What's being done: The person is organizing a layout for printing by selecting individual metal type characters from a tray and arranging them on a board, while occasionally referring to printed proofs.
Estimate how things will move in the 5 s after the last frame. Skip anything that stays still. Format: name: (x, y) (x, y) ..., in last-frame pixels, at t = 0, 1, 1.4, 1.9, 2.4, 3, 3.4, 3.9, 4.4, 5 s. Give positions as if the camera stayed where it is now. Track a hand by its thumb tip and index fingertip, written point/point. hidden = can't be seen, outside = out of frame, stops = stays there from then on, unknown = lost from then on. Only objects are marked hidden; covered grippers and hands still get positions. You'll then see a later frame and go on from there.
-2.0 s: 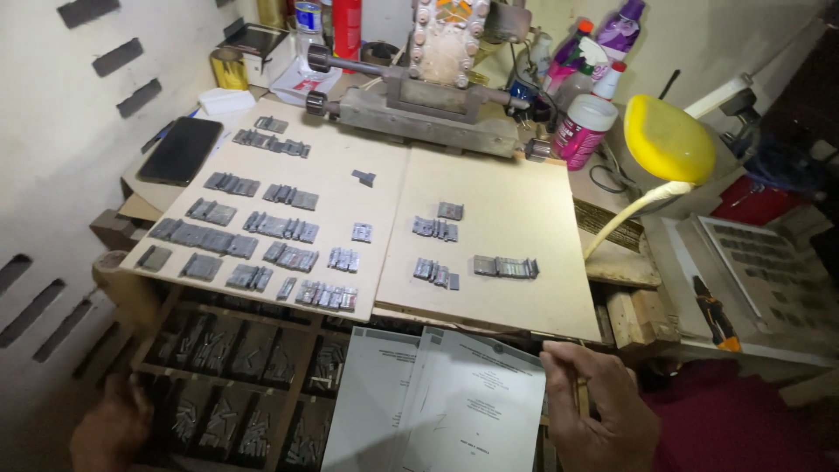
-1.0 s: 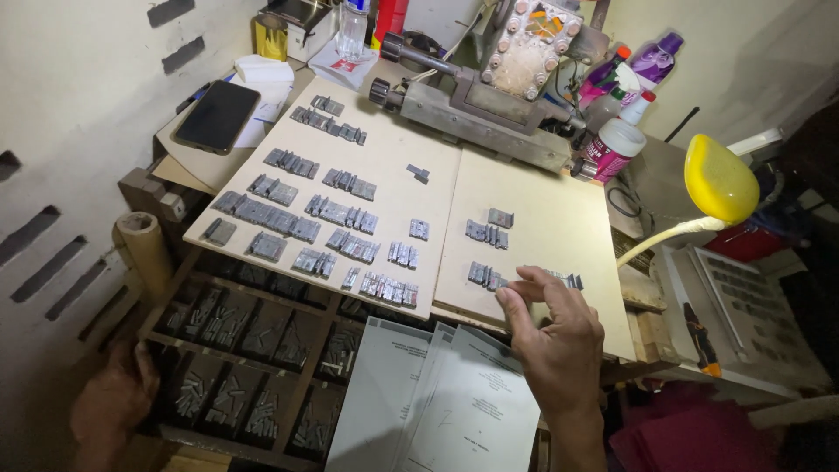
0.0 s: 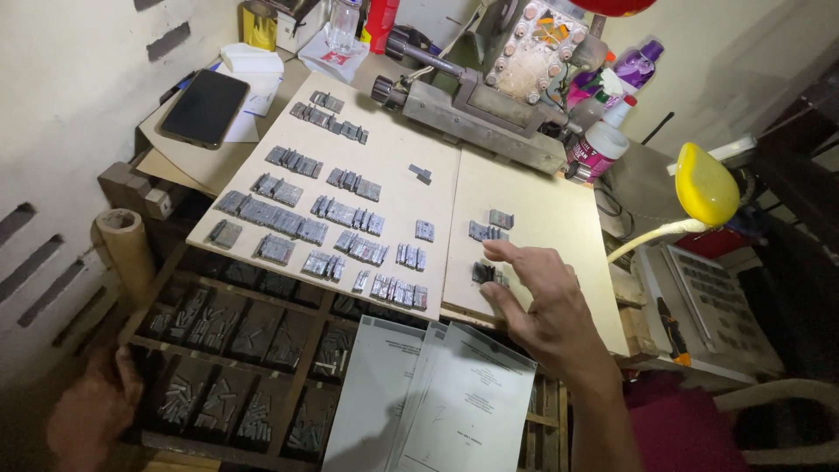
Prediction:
small block of metal type: (480, 273) (480, 273) (480, 273) (480, 273) (480, 273) (480, 271) (472, 271) (467, 266) (452, 277) hidden
left hand: (127, 358)/(113, 364) (129, 357)/(116, 365) (131, 353)/(119, 368) (129, 354)/(115, 373) (129, 355)/(117, 378) (134, 385)/(133, 347) (137, 361)/(118, 364) (135, 356)/(126, 370) (140, 355)/(121, 390) (141, 355)/(121, 365)
right hand: (485, 295)/(487, 247) (502, 300)/(503, 249) (493, 286)/(492, 239) (491, 286)/(491, 235) (495, 284)/(492, 232) (485, 287)/(474, 241) (477, 285)/(468, 241) (463, 281)/(471, 280) (450, 297)/(461, 295) (434, 262)/(441, 271)

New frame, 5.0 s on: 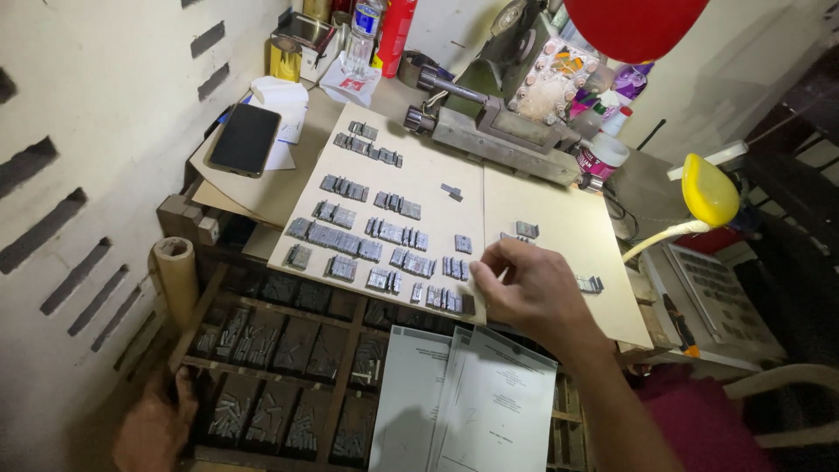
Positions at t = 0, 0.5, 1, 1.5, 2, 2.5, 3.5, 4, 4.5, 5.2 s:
small square block of metal type: (463, 244) (463, 244) (463, 244) (458, 239) (466, 223) (470, 224) (470, 224) (470, 224) (470, 224) hidden
left hand: (188, 375)/(167, 386) (190, 379)/(170, 390) (191, 384)/(166, 381) (188, 374)/(171, 386) (187, 373)/(169, 377) (190, 381)/(171, 390) (189, 375)/(164, 382) (193, 380)/(168, 376) (167, 359)/(146, 338) (344, 218)/(372, 225)
right hand: (475, 274)/(481, 282) (442, 258)/(462, 277) (463, 234)/(475, 254) (455, 238)/(467, 245) (468, 221)/(478, 226) (440, 255)/(462, 265) (437, 241)/(455, 243) (445, 262)/(464, 268) (478, 240)/(493, 260) (452, 249)/(437, 234)

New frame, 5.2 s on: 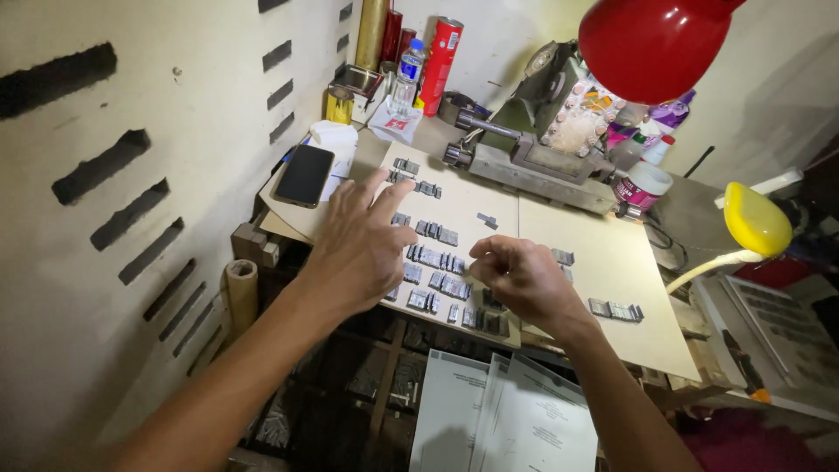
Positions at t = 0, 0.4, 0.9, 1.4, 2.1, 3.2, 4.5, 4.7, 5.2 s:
left hand: (381, 244)/(406, 251) (385, 241)/(401, 254) (401, 225)/(410, 241) (394, 236)/(420, 233) (328, 209)/(363, 204) (344, 207)/(381, 202) (394, 226)/(409, 236) (383, 221)/(409, 233) (324, 234)/(359, 242)
right hand: (480, 274)/(467, 261) (487, 258)/(472, 245) (462, 251)/(458, 234) (464, 238)/(460, 226) (430, 232)/(418, 220) (429, 215)/(424, 207) (470, 245)/(462, 233) (476, 237)/(468, 228) (406, 246)/(398, 236)

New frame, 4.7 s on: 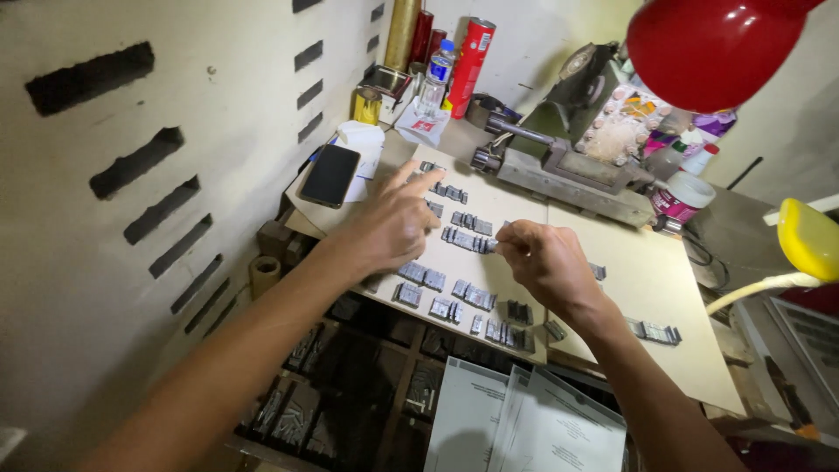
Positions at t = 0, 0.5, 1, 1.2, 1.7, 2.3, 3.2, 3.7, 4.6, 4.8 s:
short ridged row of metal type: (519, 312) (519, 312) (519, 312) (519, 312) (519, 312) (513, 311) hidden hidden (398, 241) (398, 241)
short row of gray metal type: (405, 245) (405, 245) (405, 242) (409, 235) (417, 218) stops
left hand: (408, 227)/(434, 240) (348, 238)/(383, 247) (359, 245)/(388, 241) (364, 241)/(395, 236) (369, 217)/(396, 217) (373, 225)/(406, 211) (349, 229)/(371, 221) (345, 240)/(367, 233) (350, 238)/(381, 227) (350, 235)/(382, 223)
right hand: (503, 247)/(496, 237) (430, 254)/(423, 243) (423, 252)/(418, 242) (425, 241)/(420, 234) (465, 235)/(459, 230) (511, 306)/(530, 320) (427, 248)/(447, 253) (391, 232)/(416, 242) (564, 357)/(571, 342) (555, 349)/(565, 338)

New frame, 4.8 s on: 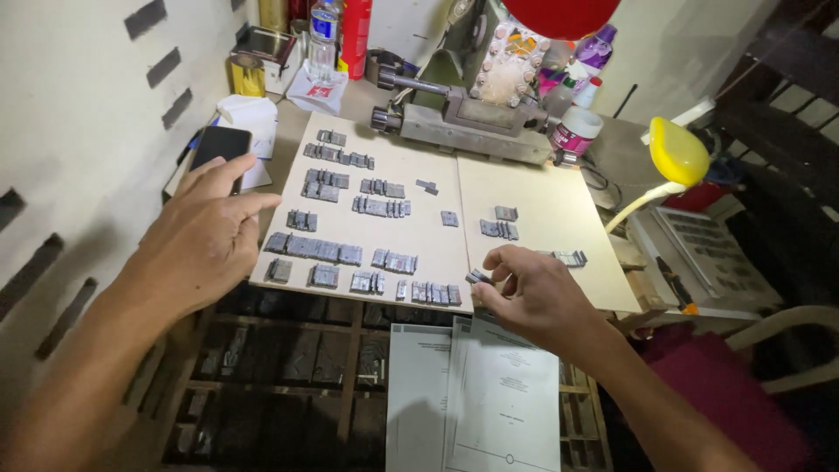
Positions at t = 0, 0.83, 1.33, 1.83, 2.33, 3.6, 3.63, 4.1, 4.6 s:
small block of metal type: (478, 278) (428, 258) stops
left hand: (242, 222)/(278, 203) (340, 279)/(363, 269) (340, 287)/(360, 284) (334, 289)/(367, 276) (338, 288)/(376, 272) (248, 237)/(288, 221) (248, 236)/(288, 222) (250, 234)/(296, 223) (248, 235)/(293, 210)
right hand: (477, 293)/(485, 280) (430, 256)/(419, 261) (427, 262)/(411, 263) (432, 254)/(416, 248) (458, 244)/(441, 232) (343, 224)/(359, 230) (340, 224)/(357, 231) (326, 223)/(344, 229) (332, 229)/(349, 231)

